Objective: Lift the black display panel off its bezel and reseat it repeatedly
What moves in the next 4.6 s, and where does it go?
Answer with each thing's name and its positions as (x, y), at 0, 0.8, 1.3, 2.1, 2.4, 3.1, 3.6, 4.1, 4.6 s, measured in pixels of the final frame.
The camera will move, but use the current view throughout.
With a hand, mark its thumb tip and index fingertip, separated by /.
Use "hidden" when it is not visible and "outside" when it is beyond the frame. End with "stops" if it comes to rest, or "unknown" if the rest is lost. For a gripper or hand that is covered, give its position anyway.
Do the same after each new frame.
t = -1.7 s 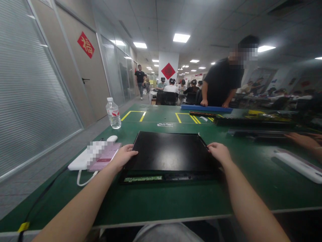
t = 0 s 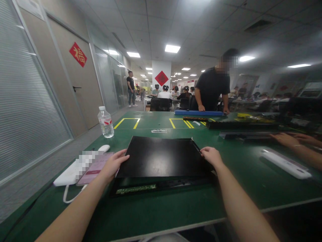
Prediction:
left hand: (130, 156)/(130, 150) (131, 162)/(132, 159) (135, 163)/(131, 162) (133, 164)/(129, 159) (133, 164)/(129, 160) (134, 170)/(134, 157) (131, 185)/(140, 162) (131, 185)/(142, 164) (133, 181)/(141, 165)
right hand: (203, 152)/(200, 152) (203, 153)/(200, 152) (203, 153)/(200, 152) (204, 153)/(200, 152) (204, 153)/(200, 152) (201, 152)/(198, 151) (196, 156)/(192, 154) stops

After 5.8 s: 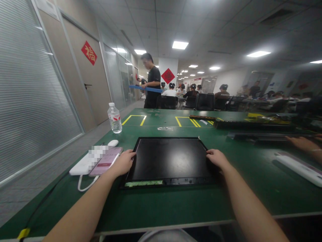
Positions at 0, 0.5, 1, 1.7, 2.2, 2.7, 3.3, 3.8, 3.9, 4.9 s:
black display panel: (169, 157) (169, 157) (169, 157) (169, 155) (170, 154) (169, 154) (170, 154) (170, 153) (170, 153) (172, 148)
left hand: (132, 159)/(138, 156) (131, 158)/(137, 155) (131, 159)/(137, 154) (134, 158)/(139, 148) (134, 155)/(135, 146) (138, 152)/(135, 146) (137, 153)/(138, 150) (140, 153)/(139, 150) (141, 152)/(139, 148) (141, 153)/(138, 144)
right hand: (208, 156)/(205, 153) (208, 156)/(205, 153) (208, 156)/(206, 153) (207, 156)/(205, 153) (207, 156)/(206, 153) (208, 155)/(206, 153) (207, 156)/(206, 153) (207, 155)/(206, 153) (207, 156)/(206, 153) (209, 148)/(209, 145)

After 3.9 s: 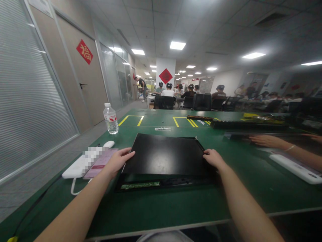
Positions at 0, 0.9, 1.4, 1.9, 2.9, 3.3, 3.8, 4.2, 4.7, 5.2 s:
black display panel: (167, 153) (169, 149) (169, 147) (169, 149) (169, 151) stops
right hand: (204, 155)/(203, 153) (206, 148)/(205, 145) (206, 147)/(206, 142) (203, 148)/(205, 144) (202, 149)/(205, 144) (202, 149)/(205, 143) (202, 149)/(205, 143) (201, 149)/(204, 142) stops

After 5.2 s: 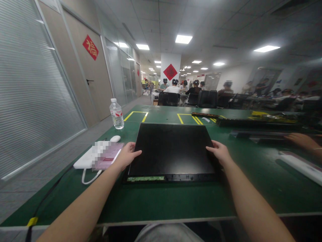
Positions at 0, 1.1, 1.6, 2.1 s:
right hand: (205, 147)/(207, 141) (207, 144)/(207, 142) (211, 141)/(210, 143) (214, 141)/(210, 144)

